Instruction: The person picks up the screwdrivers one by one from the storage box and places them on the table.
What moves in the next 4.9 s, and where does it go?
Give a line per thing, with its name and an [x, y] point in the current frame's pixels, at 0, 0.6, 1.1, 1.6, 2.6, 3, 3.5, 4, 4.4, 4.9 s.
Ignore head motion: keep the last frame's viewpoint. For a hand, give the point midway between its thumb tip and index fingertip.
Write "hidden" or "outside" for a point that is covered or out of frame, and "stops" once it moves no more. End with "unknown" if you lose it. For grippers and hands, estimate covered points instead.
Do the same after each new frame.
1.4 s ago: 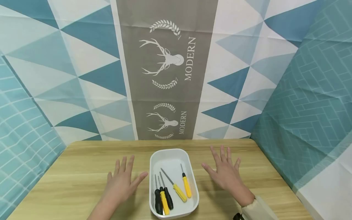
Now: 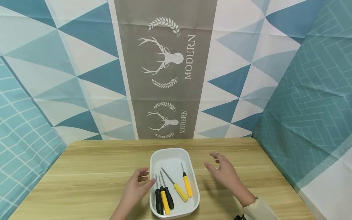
right hand: [205, 159] [205, 162] [201, 164] [196, 166] [178, 177] [175, 179] [168, 184] [165, 188] [163, 190] [161, 193]

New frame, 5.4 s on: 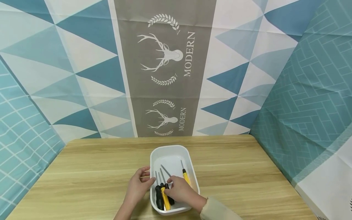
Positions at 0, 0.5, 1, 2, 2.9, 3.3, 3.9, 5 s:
black-handled screwdriver: [167, 187] [168, 187] [167, 187] [168, 187] [174, 186] [174, 185] [171, 181] [173, 177]
right hand: [162, 190] [164, 190] [165, 193] [167, 195] [172, 193] [172, 192] [169, 188] [170, 183]

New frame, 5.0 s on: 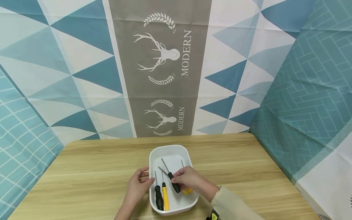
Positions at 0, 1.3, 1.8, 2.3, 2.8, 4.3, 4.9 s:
black-handled screwdriver: [172, 177] [179, 171] [182, 169] [183, 168] [185, 165] [196, 165] [198, 167]
right hand: [168, 183] [176, 176] [178, 174] [180, 173] [183, 170] [193, 170] [196, 172]

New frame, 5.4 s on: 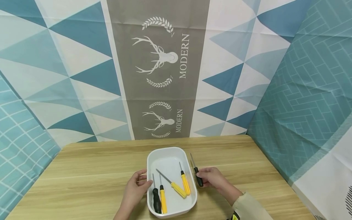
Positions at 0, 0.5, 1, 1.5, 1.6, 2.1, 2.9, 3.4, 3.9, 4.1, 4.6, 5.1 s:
black-handled screwdriver: [197, 171] [199, 173] [201, 175] stops
right hand: [195, 176] [197, 178] [199, 180] [200, 180] [201, 180] [201, 180] [202, 181] [202, 181] [203, 180] [204, 179] [203, 177] [200, 175]

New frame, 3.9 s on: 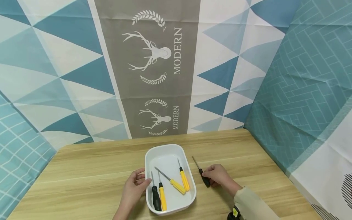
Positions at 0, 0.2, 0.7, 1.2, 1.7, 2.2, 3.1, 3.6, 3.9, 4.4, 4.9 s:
right hand: [202, 176] [202, 175] [201, 173] [198, 172] [193, 171] [187, 172] [178, 176] [171, 179] [167, 181] [163, 186] [160, 188]

